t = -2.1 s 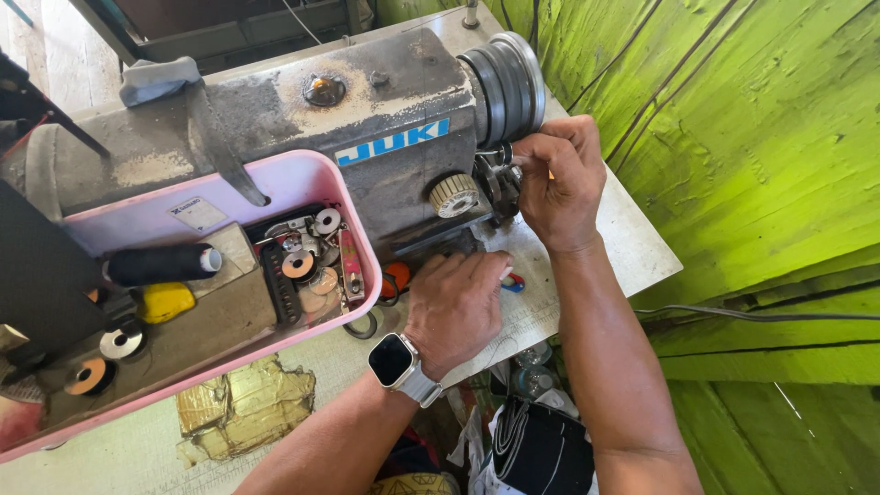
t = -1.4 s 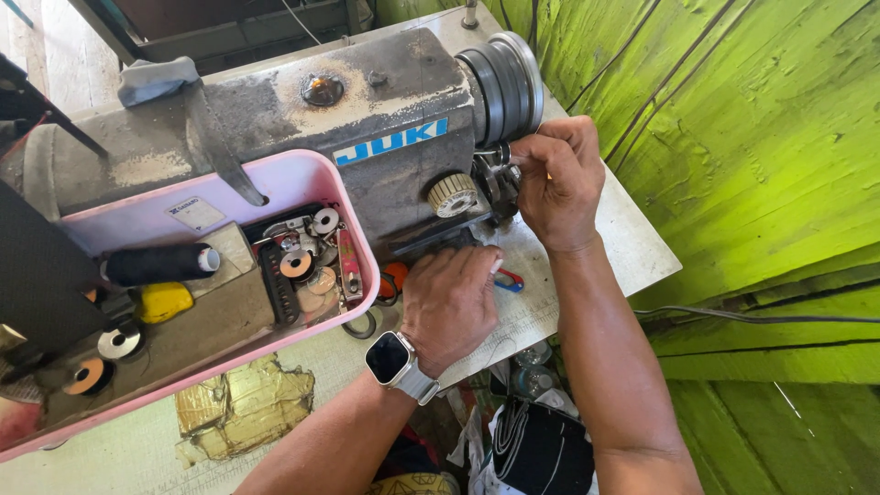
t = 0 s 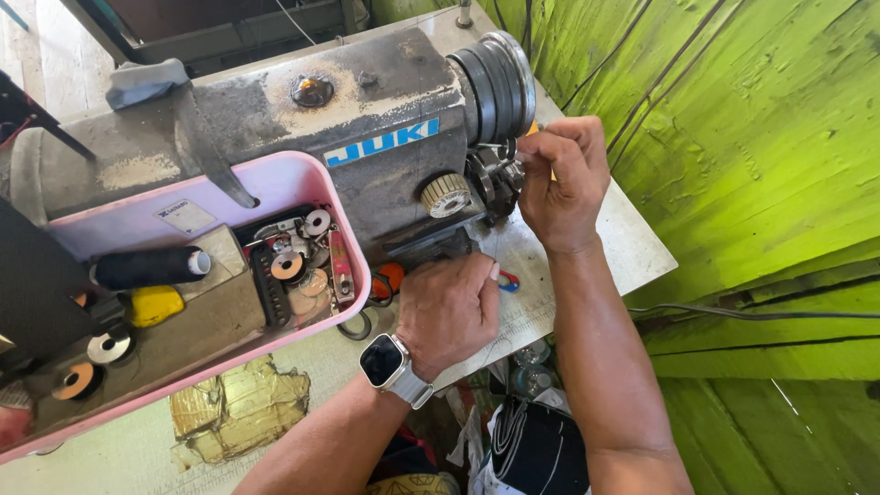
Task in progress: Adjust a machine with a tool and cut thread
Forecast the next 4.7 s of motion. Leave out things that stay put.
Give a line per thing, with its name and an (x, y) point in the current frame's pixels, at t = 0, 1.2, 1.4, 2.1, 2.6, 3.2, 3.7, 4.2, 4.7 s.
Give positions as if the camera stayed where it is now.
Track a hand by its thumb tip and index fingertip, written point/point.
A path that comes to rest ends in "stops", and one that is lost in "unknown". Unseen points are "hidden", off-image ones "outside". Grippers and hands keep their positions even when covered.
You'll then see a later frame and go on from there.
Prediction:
left hand: (496, 272)/(487, 284) (481, 312)/(475, 324) (480, 309)/(475, 316) (493, 297)/(494, 300) (494, 320)/(488, 327) (497, 307)/(494, 310) (494, 298)/(491, 300) (489, 288)/(496, 274) (489, 286)/(498, 252)
right hand: (533, 135)/(521, 146) (530, 138)/(521, 146) (528, 142)/(515, 155) (529, 140)/(518, 152) (525, 143)/(516, 152) (528, 140)/(517, 148) (523, 144)/(512, 151) (520, 145)/(510, 153) (515, 144)/(508, 152)

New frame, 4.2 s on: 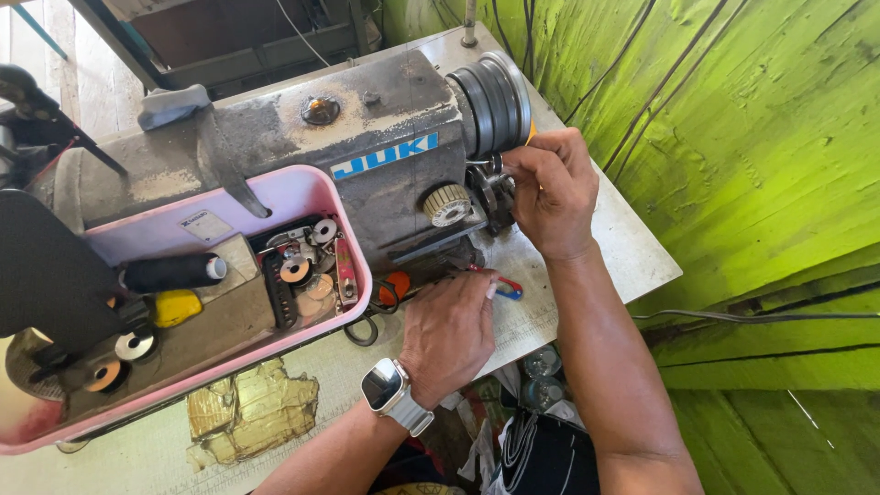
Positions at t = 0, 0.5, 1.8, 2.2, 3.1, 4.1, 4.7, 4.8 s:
metal bobbin with dark thread: (496, 164) (494, 162) (494, 162) (499, 164) (597, 216) (581, 238) (515, 241) (502, 242)
thin metal rod tool: hidden hidden hidden hidden (579, 215) (563, 239) (504, 260) (528, 252)
left hand: (490, 291)/(497, 278) (490, 288)/(498, 256) (487, 292)/(499, 257) (488, 329)/(505, 300) (559, 295)/(540, 191) (365, 401)/(376, 385) (478, 297)/(459, 318) (462, 298)/(462, 311)
right hand: (516, 153)/(507, 161) (512, 153)/(505, 160) (517, 147)/(502, 161) (524, 159)/(513, 162) (617, 208)/(622, 204) (599, 231)/(598, 225) (539, 228)/(518, 249) (557, 233)/(548, 240)

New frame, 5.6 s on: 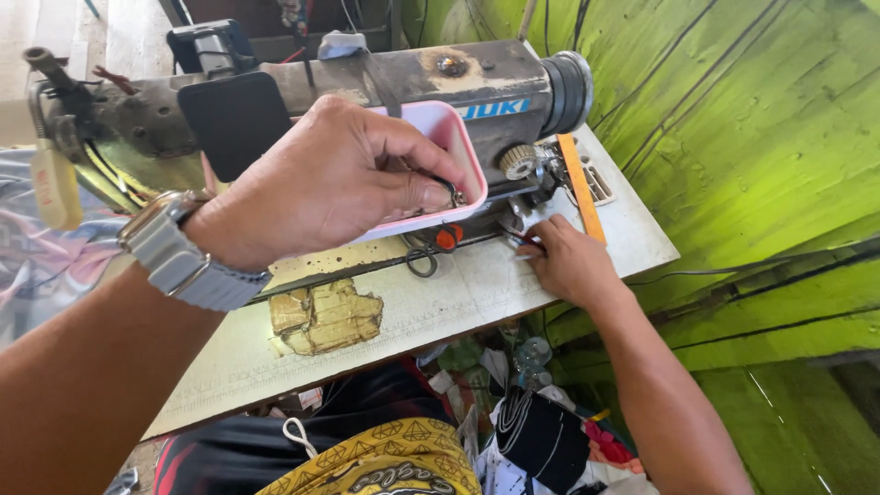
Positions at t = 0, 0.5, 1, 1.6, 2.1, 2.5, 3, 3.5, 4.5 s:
red and blue thread snips: (528, 242) (610, 246) (562, 288) (590, 334) (599, 277) (502, 228) (518, 212) (477, 247) (598, 195)
metal bobbin with dark thread: (455, 195) (452, 189) (405, 136) (339, 119) hidden hidden hidden hidden hidden
thin metal rod tool: hidden hidden hidden (651, 330) hidden hidden hidden hidden (619, 305)
left hand: (449, 195)/(470, 201) (452, 190)/(469, 206) (405, 136)/(418, 120) (336, 110)/(351, 105) (382, 129)/(416, 172) (438, 185)/(475, 221) (385, 172)/(412, 218) (406, 180)/(415, 228) (420, 194)/(418, 223)
right hand: (524, 245)/(534, 238) (630, 264)/(620, 276) (596, 298)/(579, 309) (610, 340)/(601, 360) (617, 265)/(597, 285) (514, 241)/(528, 263) (544, 219)/(557, 250) (495, 255)/(534, 282) (592, 238)/(574, 257)

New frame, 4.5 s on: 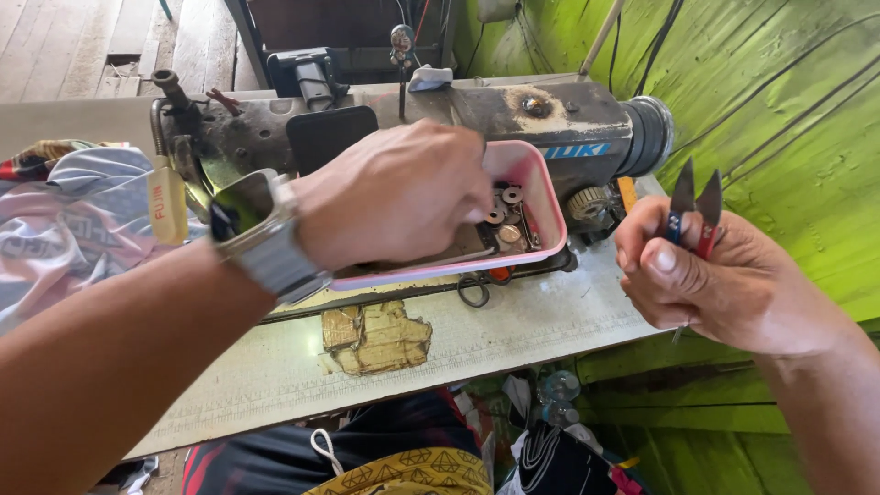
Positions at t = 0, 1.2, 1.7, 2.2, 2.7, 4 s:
red and blue thread snips: (692, 220) outside outside outside outside outside
metal bobbin with dark thread: (495, 213) outside (628, 391) (548, 392) (583, 404) (792, 354)
left hand: (483, 205)/(478, 232) (849, 425)/outside (633, 374)/(631, 407) (547, 395)/(569, 402) (579, 401)/(617, 391) (770, 373)/(811, 339)
right hand: (656, 263)/(635, 279) outside outside outside outside (840, 376)/(804, 366)

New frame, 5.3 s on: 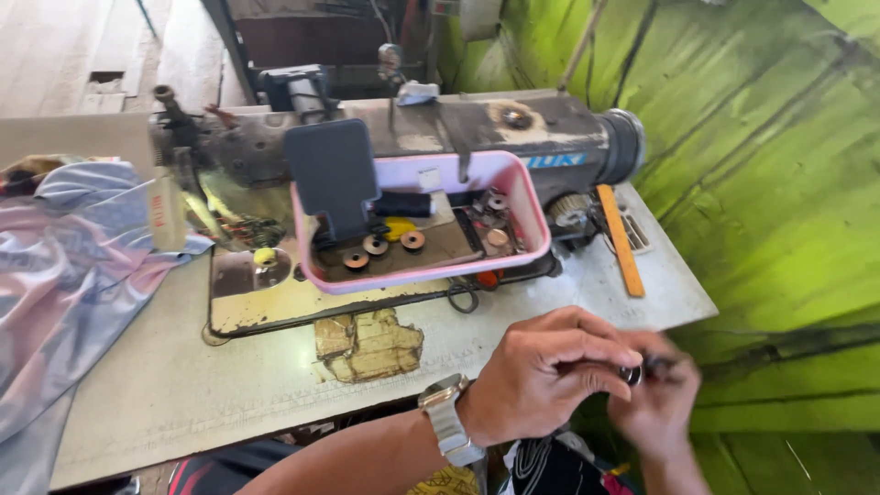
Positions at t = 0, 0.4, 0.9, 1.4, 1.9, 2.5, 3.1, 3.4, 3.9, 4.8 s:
red and blue thread snips: (659, 366) (634, 368) (602, 383) (649, 377) (619, 336) (558, 289) (544, 285) (554, 290) stops
metal bobbin with dark thread: (631, 373) (612, 385) (580, 362) (580, 378) (525, 412) (512, 398) (514, 380) (516, 345) (537, 323) (562, 315)
left hand: (627, 389)/(633, 357) (613, 391)/(617, 363) (585, 368)/(588, 352) (583, 400)/(583, 390) (535, 419)/(529, 418) (525, 408)/(520, 401) (524, 393)/(520, 378) (527, 356)/(526, 340) (533, 332)/(547, 314) (556, 316)/(572, 306)
right hand: (623, 348)/(617, 367) (619, 350)/(603, 353) (592, 379)/(576, 390) (629, 390)/(608, 409) (585, 362)/(568, 345) (530, 299)/(533, 271) (513, 305)/(532, 273) (572, 286)/(569, 277) outside (604, 427)/(577, 406)

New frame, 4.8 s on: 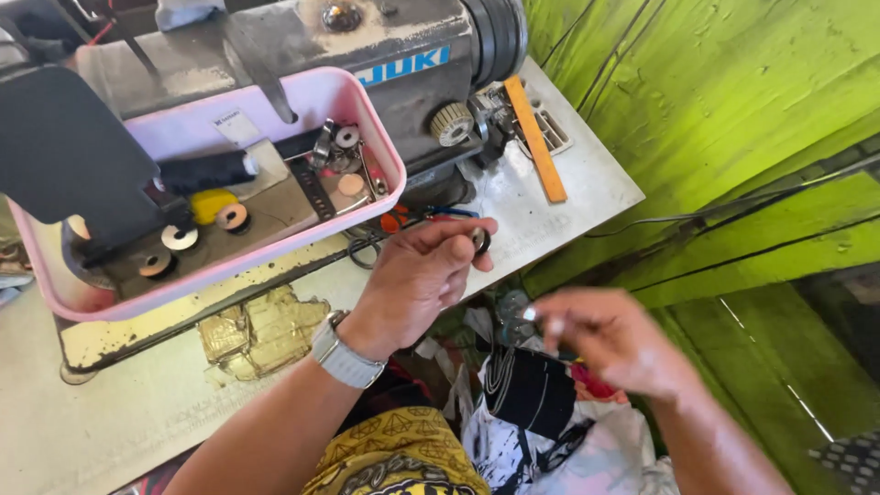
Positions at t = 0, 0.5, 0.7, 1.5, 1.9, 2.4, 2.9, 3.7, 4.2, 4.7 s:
metal bobbin with dark thread: (478, 241) (527, 224) (536, 203) (617, 177) (637, 198) (545, 127) (501, 90) (491, 118) (480, 122) (479, 120)
thin metal rod tool: (531, 315) (544, 226) (556, 209) (634, 177) (621, 200) (557, 126) hidden hidden hidden hidden
left hand: (469, 245)/(491, 227) (531, 225)/(531, 200) (544, 203)/(541, 175) (553, 264)/(529, 170) (657, 296)/(626, 105) (532, 242)/(540, 214) (478, 230)/(485, 231) (484, 246)/(479, 258) (485, 232)/(481, 246) (476, 235)/(473, 249)
right hand: (551, 342)/(521, 328) (546, 229)/(539, 226) (566, 215)/(561, 208) (635, 182)/(638, 182) (667, 188)/(668, 189) (566, 116)/(560, 122) (520, 77)/(511, 81) (519, 98)/(502, 117) (511, 100)/(497, 120) (507, 103)/(494, 125)

